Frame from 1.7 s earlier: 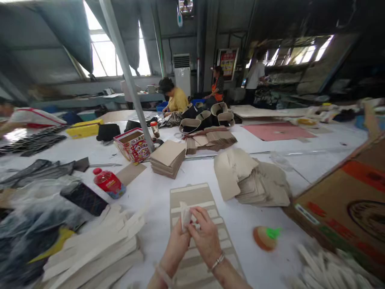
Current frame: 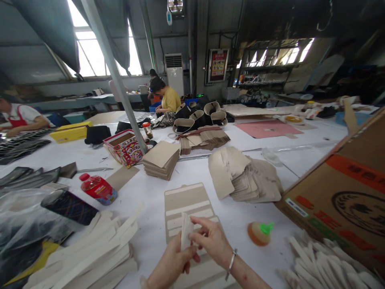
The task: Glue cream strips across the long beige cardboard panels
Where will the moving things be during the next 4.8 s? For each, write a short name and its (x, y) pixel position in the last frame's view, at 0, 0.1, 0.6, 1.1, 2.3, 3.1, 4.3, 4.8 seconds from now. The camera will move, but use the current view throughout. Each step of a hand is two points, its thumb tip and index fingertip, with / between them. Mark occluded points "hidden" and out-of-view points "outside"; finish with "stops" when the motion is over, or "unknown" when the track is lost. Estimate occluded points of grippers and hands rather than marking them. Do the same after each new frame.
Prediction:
bundle of cream strips: (186, 232) (187, 232) (185, 234) (159, 230) (162, 198) stops
single cream strip: hidden hidden hidden (189, 215) (185, 196) stops
left hand: (197, 248)/(198, 241) (199, 244)/(200, 239) (197, 248)/(198, 243) (173, 223)/(170, 227) (168, 199)/(166, 206) stops
right hand: (193, 235)/(189, 218) (192, 234)/(188, 218) (197, 236)/(201, 240) (207, 204)/(212, 208) (203, 193)/(205, 195) stops

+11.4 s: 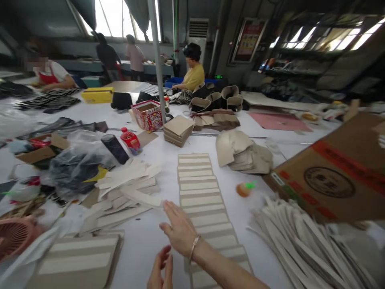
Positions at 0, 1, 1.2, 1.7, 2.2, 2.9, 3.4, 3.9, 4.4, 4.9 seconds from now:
left hand: (168, 256)/(167, 248) (215, 266)/(211, 243) outside/(221, 275) (215, 280)/(214, 256) (197, 213)/(196, 199) (192, 164)/(189, 155) (190, 158)/(190, 152) (201, 217)/(201, 200) (212, 254)/(209, 232) outside/(218, 271)
right hand: (162, 222)/(163, 201) (226, 266)/(224, 241) outside/(227, 274) (229, 275)/(224, 250) (210, 213)/(210, 198) (197, 163)/(200, 155) (192, 157)/(192, 151) (216, 218)/(215, 201) (223, 250)/(220, 229) outside/(223, 271)

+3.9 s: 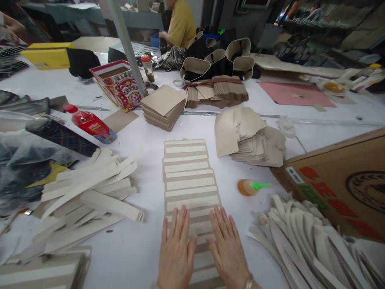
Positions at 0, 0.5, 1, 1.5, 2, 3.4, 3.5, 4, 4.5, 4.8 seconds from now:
stack of beige cardboard panels with cream strips: (194, 213) (194, 213) (194, 213) (194, 213) (194, 213) outside outside (200, 268) outside (195, 253)
left hand: (191, 237)/(191, 215) (204, 286)/(202, 257) outside outside outside outside outside outside outside outside/(194, 269)
right hand: (212, 237)/(212, 215) (219, 278)/(217, 252) outside outside outside outside outside outside outside outside/(223, 269)

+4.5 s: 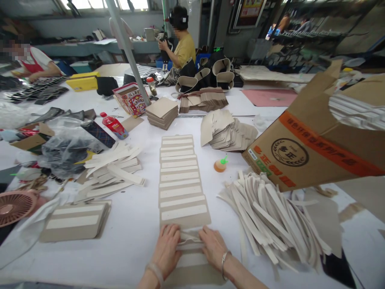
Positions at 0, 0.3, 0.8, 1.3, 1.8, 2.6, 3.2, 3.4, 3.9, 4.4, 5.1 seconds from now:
stack of beige cardboard panels with cream strips: (192, 258) (187, 226) (188, 240) (183, 208) (183, 206) (183, 199) (183, 178) (183, 184) (180, 167) (181, 163) (181, 156)
left hand: (177, 252)/(181, 245) (169, 227)/(175, 206) (169, 231)/(173, 222) (170, 195)/(172, 189) (168, 193)/(172, 188) (168, 191)/(173, 183) (171, 167)/(173, 158) (170, 172)/(173, 160) (170, 154)/(171, 148) (169, 150)/(172, 139) (171, 142)/(170, 135)
right hand: (207, 250)/(201, 241) (199, 217)/(193, 207) (197, 226)/(193, 217) (187, 193)/(188, 186) (189, 190)/(186, 183) (185, 191)/(186, 183) (183, 166)/(185, 155) (184, 171)/(185, 162) (181, 153)/(182, 147) (181, 149)/(181, 143) (180, 140)/(181, 135)

